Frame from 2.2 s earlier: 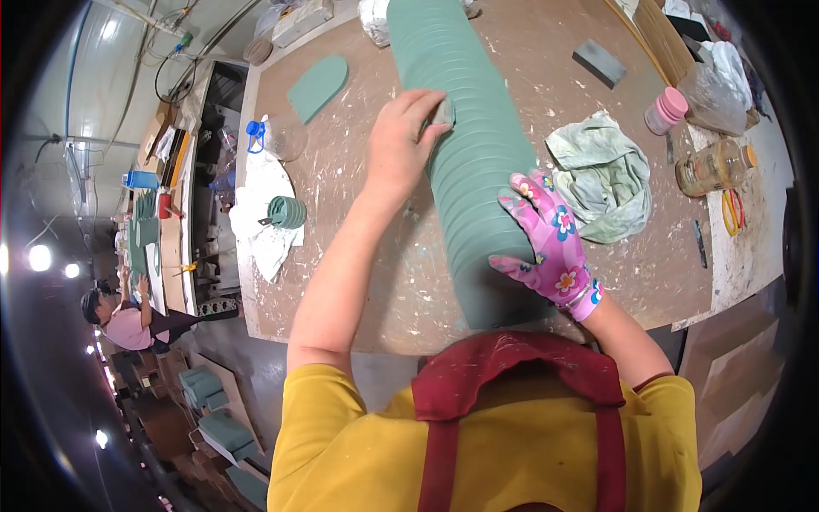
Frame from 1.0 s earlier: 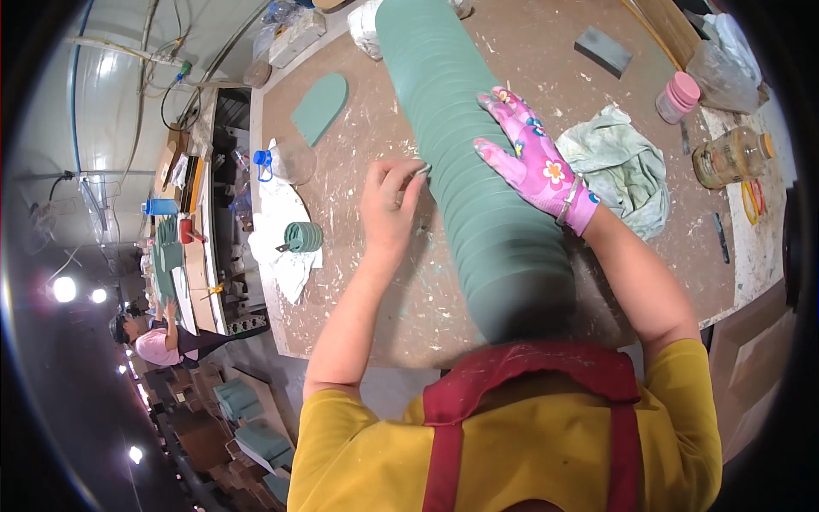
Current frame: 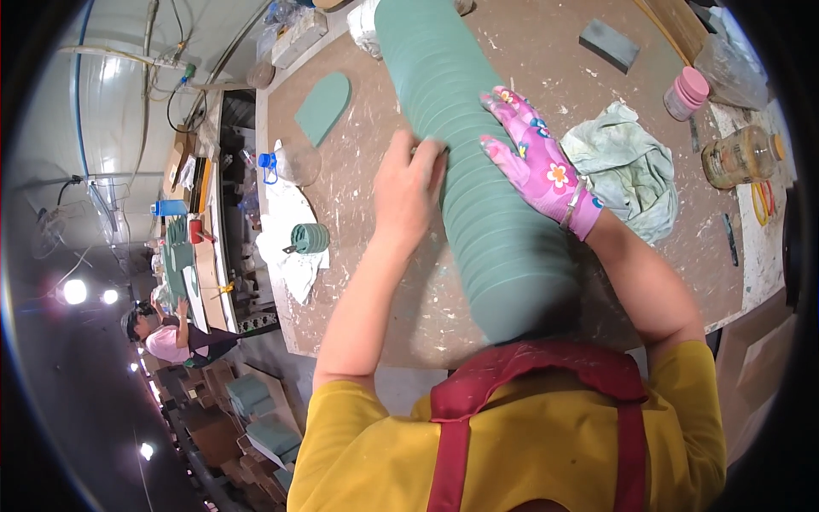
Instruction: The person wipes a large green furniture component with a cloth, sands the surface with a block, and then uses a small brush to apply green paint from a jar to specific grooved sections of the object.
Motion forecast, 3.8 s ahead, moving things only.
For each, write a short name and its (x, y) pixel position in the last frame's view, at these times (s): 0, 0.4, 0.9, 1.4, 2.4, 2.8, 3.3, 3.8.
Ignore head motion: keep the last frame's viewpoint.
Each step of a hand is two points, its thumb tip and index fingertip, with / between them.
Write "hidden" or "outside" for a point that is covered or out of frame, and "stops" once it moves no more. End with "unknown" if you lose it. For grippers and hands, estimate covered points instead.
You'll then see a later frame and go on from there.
stack of green arched panels: (481, 173) (477, 174) (468, 166) (472, 163) (477, 157) (474, 157) (473, 171) (473, 171)
small gray sanding pad: (442, 146) (425, 171) hidden hidden hidden hidden (362, 222) (463, 181)
green-stained cloth: (623, 169) (623, 169) (623, 169) (623, 169) (623, 169) (623, 169) (623, 169) (446, 85)
left hand: (439, 156)/(441, 147) (430, 186)/(426, 177) (424, 158)/(419, 149) (440, 127)/(437, 120) (462, 122)/(464, 111) (489, 113)/(492, 102) (354, 218)/(353, 210) (463, 182)/(469, 162)

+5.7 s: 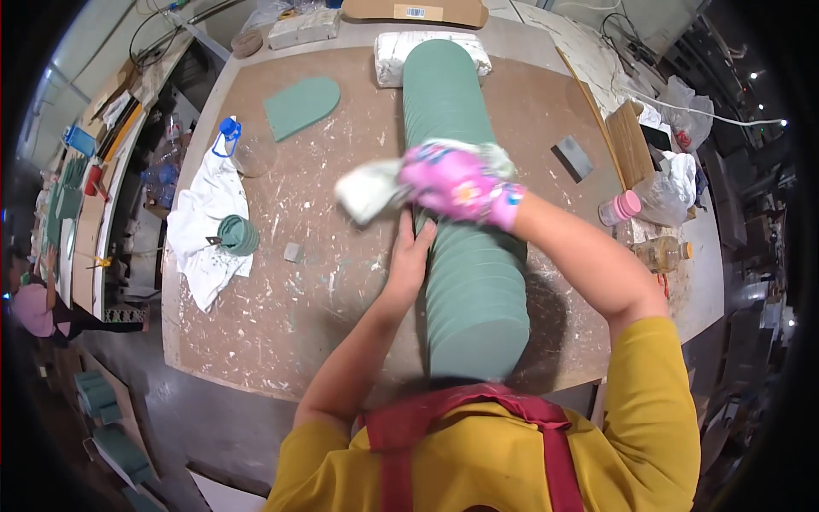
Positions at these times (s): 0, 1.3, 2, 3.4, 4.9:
stack of green arched panels: (463, 220) (466, 254) (465, 254) (515, 288) (460, 194)
green-stained cloth: (407, 179) (563, 172) stops
left hand: (428, 224)/(411, 203) (400, 149)/(421, 145) (398, 137)/(437, 143) (507, 147)/(471, 139) (468, 86)/(443, 73)
right hand: (419, 197)/(412, 184) (500, 163)/(488, 153) (533, 272)/(528, 235) (587, 396)/(579, 342) (470, 318)/(466, 302)

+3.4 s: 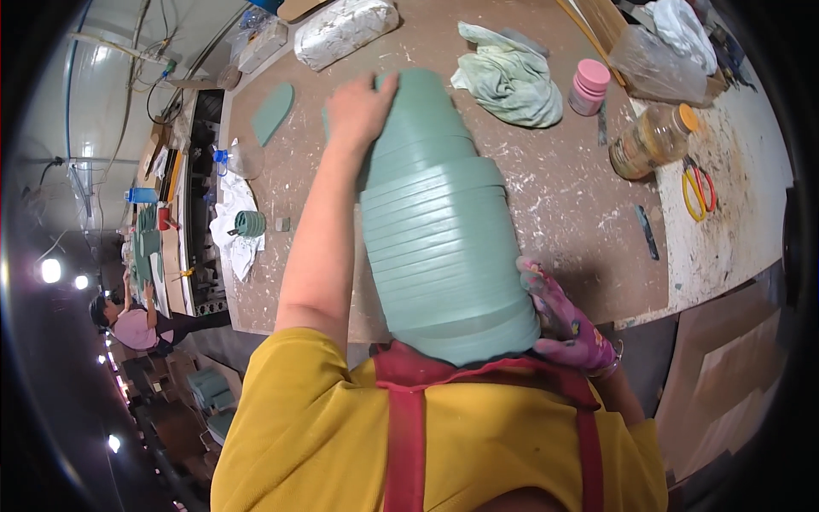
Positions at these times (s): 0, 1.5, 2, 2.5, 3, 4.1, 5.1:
stack of green arched panels: (433, 218) (389, 137) (387, 129) (404, 129) (405, 137) (379, 115) (386, 122)
left hand: (400, 80)/(377, 88) (365, 41)/(352, 39) (294, 53)/(312, 48) (301, 43)/(293, 56) (383, 271)/(351, 233) (350, 221)/(356, 191) (334, 132)/(343, 118)
right hand: (534, 352)/(522, 277) (424, 254)/(422, 238) (447, 59)/(433, 63) (367, 22)/(393, 8) (499, 234)/(498, 180) (463, 124)/(460, 114) (443, 72)/(440, 65)

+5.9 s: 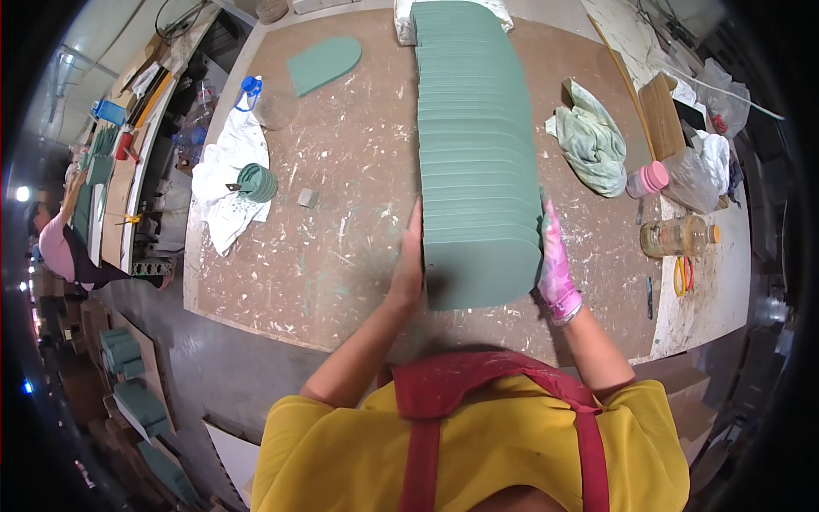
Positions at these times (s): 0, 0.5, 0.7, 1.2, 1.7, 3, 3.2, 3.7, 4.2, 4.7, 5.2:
stack of green arched panels: (476, 154) (471, 150) (471, 145) (468, 138) (465, 138) (469, 151) (474, 163) (473, 167) (478, 161) (471, 160) (470, 160)
left hand: (399, 230)/(413, 213) (405, 131)/(429, 139) (405, 95)/(430, 109) (402, 65)/(423, 83) (403, 47)/(431, 65) (396, 180)/(409, 171) (443, 269)/(420, 218) (443, 259)/(422, 226) (452, 259)/(417, 214) stops
right hand: (553, 217)/(546, 192) (531, 131)/(511, 126) (530, 107)/(523, 100) (513, 67)/(518, 73) (509, 54)/(486, 61) (552, 189)/(564, 148) (527, 257)/(556, 214) (511, 258)/(540, 213) (557, 302)/(573, 274) (562, 299)/(568, 278) (562, 300)/(568, 281)

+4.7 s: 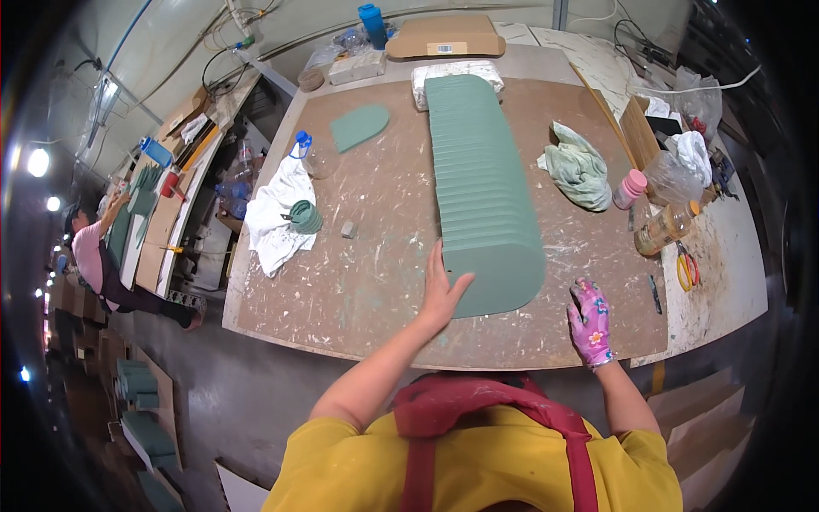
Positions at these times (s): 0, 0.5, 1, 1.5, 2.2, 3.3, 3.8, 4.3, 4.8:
dark gray sanding block: hidden hidden hidden hidden hidden (589, 127) (433, 244) (472, 195) (504, 162)
left hand: (469, 276)/(438, 241) (468, 278)/(439, 244) (451, 276)/(423, 251) (456, 278)/(426, 250) (464, 285)/(434, 248) (471, 295)/(436, 243) (473, 290)/(459, 258) (479, 280)/(442, 235) (478, 272)/(434, 223)
right hand: (572, 308)/(575, 289) (573, 310)/(576, 292) (564, 309)/(568, 291) (565, 311)/(570, 292) (573, 243)/(582, 215) (578, 142)/(594, 116) (449, 265)/(434, 219) (473, 229)/(468, 185) (494, 180)/(497, 145)

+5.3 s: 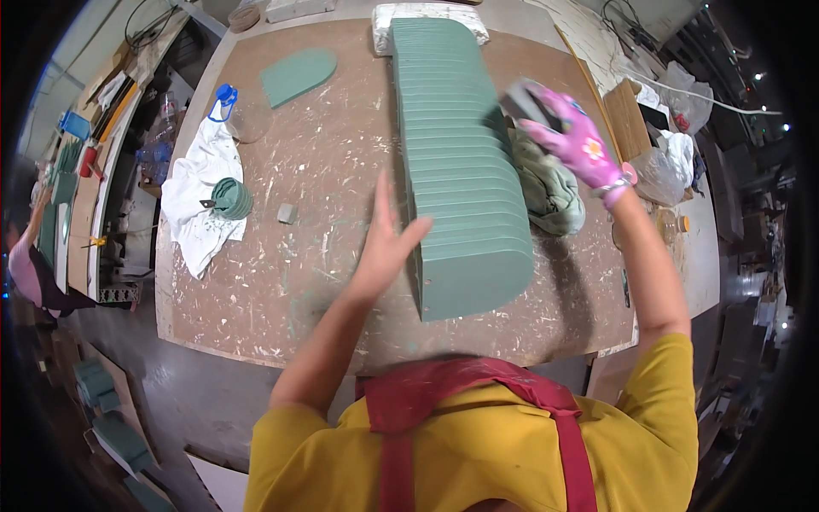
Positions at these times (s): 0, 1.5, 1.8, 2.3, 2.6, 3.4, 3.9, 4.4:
stack of green arched panels: (456, 166) (451, 157) (451, 148) (455, 148) (452, 146) (454, 127) (450, 131) (452, 137)
dark gray sanding block: (527, 105) (352, 105) (389, 53) (335, 71) (396, 24) (499, 49) (424, 12) (468, 41)
left hand: (431, 222)/(383, 170) (425, 135)/(396, 113) stops
right hand: (513, 133)/(519, 88) (359, 131)/(356, 96) (400, 72)/(406, 50) (351, 75)/(355, 51) (395, 41)/(400, 23) (488, 59)/(498, 40) (439, 26)/(444, 4) (458, 59)/(468, 31)

